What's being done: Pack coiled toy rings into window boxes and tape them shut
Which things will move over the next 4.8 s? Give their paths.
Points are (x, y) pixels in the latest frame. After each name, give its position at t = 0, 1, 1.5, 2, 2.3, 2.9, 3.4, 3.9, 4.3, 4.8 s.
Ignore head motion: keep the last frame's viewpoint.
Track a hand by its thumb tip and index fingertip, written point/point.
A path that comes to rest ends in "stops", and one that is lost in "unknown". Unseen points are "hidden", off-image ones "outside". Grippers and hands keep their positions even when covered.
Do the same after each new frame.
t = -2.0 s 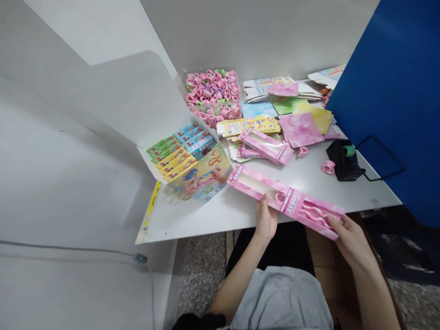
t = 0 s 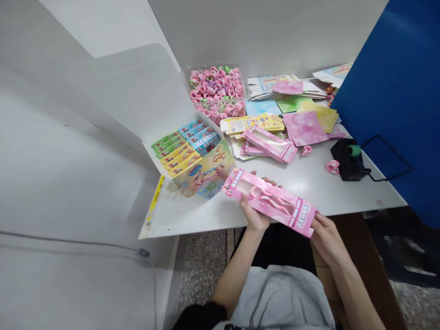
pink window box: (269, 201) (274, 205) (284, 210) (287, 209) (289, 208) (283, 207) (326, 218) (287, 233) (281, 241) (276, 258)
pink folded card insert: (279, 204) (276, 206) (286, 210) (289, 210) (290, 209) (285, 208) (328, 213) hidden hidden hidden
pink wavy coiled toy: (275, 201) (273, 203) (283, 207) (285, 207) (287, 206) (279, 204) hidden hidden hidden hidden
left hand: (242, 190)/(251, 171) (249, 199)/(259, 180) (254, 201)/(266, 177) (254, 199)/(268, 177) (256, 197)/(270, 179) (239, 192)/(262, 175) (318, 260)/(309, 252) (290, 215)/(285, 214) (288, 225)/(284, 222) (298, 266)/(298, 236)
right hand: (306, 216)/(296, 211) (291, 227)/(287, 214) (309, 227)/(309, 249) (311, 231)/(312, 221) (311, 223)/(312, 214) (332, 236)/(332, 218) (326, 213)/(329, 204) (312, 207)/(311, 194) (308, 218)/(306, 222) (306, 228)/(307, 242)

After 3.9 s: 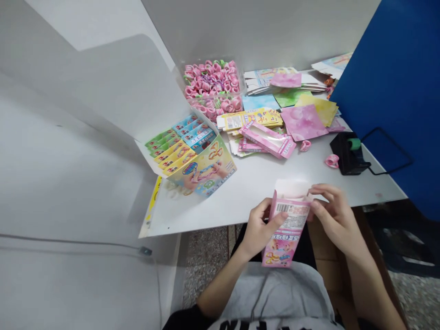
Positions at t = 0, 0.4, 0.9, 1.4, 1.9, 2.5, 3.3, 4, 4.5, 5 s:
pink window box: (285, 229) (279, 237) (275, 253) (275, 249) (276, 265) (274, 255) (272, 257) (275, 241) (271, 243) (269, 256)
left hand: (288, 211)/(283, 210) (286, 221)/(282, 218) (296, 261)/(297, 231) (297, 255)/(299, 230) (296, 261)/(299, 240) (291, 251)/(298, 233) (287, 251)/(310, 242) (294, 247)/(291, 225) (291, 246)/(290, 226) (285, 255)/(293, 240)
right hand: (311, 203)/(309, 190) (306, 214)/(305, 218) (305, 224)/(305, 237) (308, 238)/(304, 244) (311, 231)/(307, 244) (309, 242)/(307, 248) (311, 253)/(308, 265) (310, 234)/(307, 242) (308, 233)/(306, 241) (301, 243)/(301, 249)

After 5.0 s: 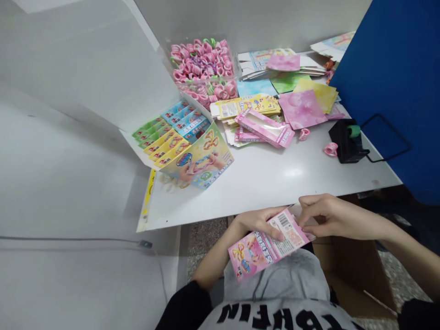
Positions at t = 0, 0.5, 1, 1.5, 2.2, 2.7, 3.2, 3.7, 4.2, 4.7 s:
pink window box: (269, 244) (266, 237) (274, 232) (286, 219) (271, 195) (238, 198) (232, 197) stops
pink folded card insert: hidden hidden hidden (289, 216) (278, 194) (302, 183) (292, 175) (294, 175) (302, 190) (288, 192)
pink wavy coiled toy: hidden hidden hidden (289, 213) (296, 191) (299, 181) (292, 172) (318, 160) (318, 155) (315, 156)
left hand: (285, 243)/(292, 228) (284, 236)/(288, 220) (292, 231)/(291, 216) (297, 251)/(294, 198) (283, 200)/(299, 180) (256, 203)/(258, 178) (267, 197)/(259, 172) (285, 192)/(277, 161) (286, 204)/(291, 176) (274, 190)/(263, 177)
right hand: (301, 231)/(301, 236) (303, 232)/(302, 239) (304, 220)/(304, 228) (310, 207)/(302, 207) (290, 198)/(286, 201) (319, 180)/(323, 185) (311, 169)/(314, 167) (339, 168)/(342, 168) (325, 164)/(328, 154) (296, 188)/(297, 163)

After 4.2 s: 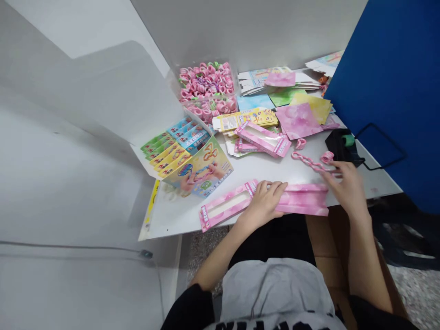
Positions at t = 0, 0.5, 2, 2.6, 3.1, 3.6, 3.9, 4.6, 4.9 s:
pink window box: (230, 204) (230, 204) (230, 204) (237, 211) (241, 217) (243, 212) (247, 210) (235, 206) (236, 206)
pink folded card insert: (300, 199) (284, 200) (275, 205) (288, 207) (287, 218) (292, 217) (289, 212) (274, 197) (274, 197)
pink wavy coiled toy: (313, 164) (310, 165) (310, 165) (310, 165) (310, 165) (310, 165) (310, 165) (307, 171) (297, 194)
left hand: (284, 213)/(288, 185) (270, 199)/(260, 186) (266, 207)/(258, 187) (260, 224)/(251, 194) (265, 242)/(263, 198) (267, 231)/(263, 195) (270, 227)/(266, 194) (260, 213)/(257, 190) (260, 213)/(257, 190)
right hand: (320, 172)/(323, 163) (292, 197)/(292, 172) (279, 217)/(279, 188) (293, 222)/(278, 195) (303, 229)/(273, 206) (284, 206)/(278, 204) (284, 203)/(275, 196) (311, 177)/(305, 170) (310, 196)/(302, 196)

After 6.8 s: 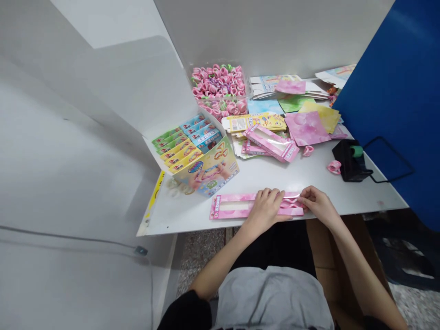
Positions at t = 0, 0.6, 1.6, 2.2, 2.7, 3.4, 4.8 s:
pink window box: (244, 206) (245, 206) (266, 207) (254, 199) (259, 200) (264, 206) (283, 243)
pink folded card insert: (283, 204) (284, 204) (276, 211) (262, 202) (264, 202) (267, 207) hidden
pink wavy coiled toy: (289, 201) (288, 202) (277, 211) (260, 200) (263, 200) (265, 206) hidden
left hand: (292, 218)/(284, 193) (291, 216)/(284, 192) (273, 218)/(282, 196) (237, 199)/(246, 174) (248, 203)/(252, 179) (253, 204)/(256, 177) (289, 229)/(283, 216)
right hand: (295, 197)/(302, 197) (295, 195)/(299, 194) (290, 220)/(286, 208) (287, 213)/(284, 208) (294, 217)/(292, 220) (287, 218)/(282, 210) (290, 218)/(284, 211)

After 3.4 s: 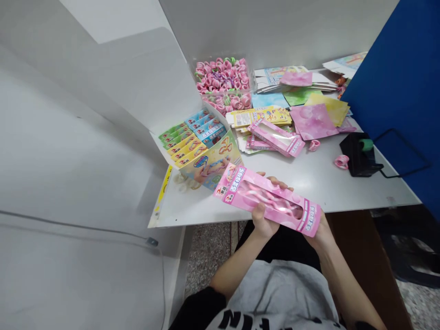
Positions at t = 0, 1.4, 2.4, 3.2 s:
pink window box: (269, 199) (288, 236) (278, 247) (277, 255)
left hand: (258, 197)/(261, 171) (294, 222)/(288, 209) (283, 231)/(277, 218) (296, 260)/(299, 228)
right hand: (292, 212)/(287, 204) (295, 212)/(289, 204) (291, 219)/(283, 218) (288, 226)/(294, 224)

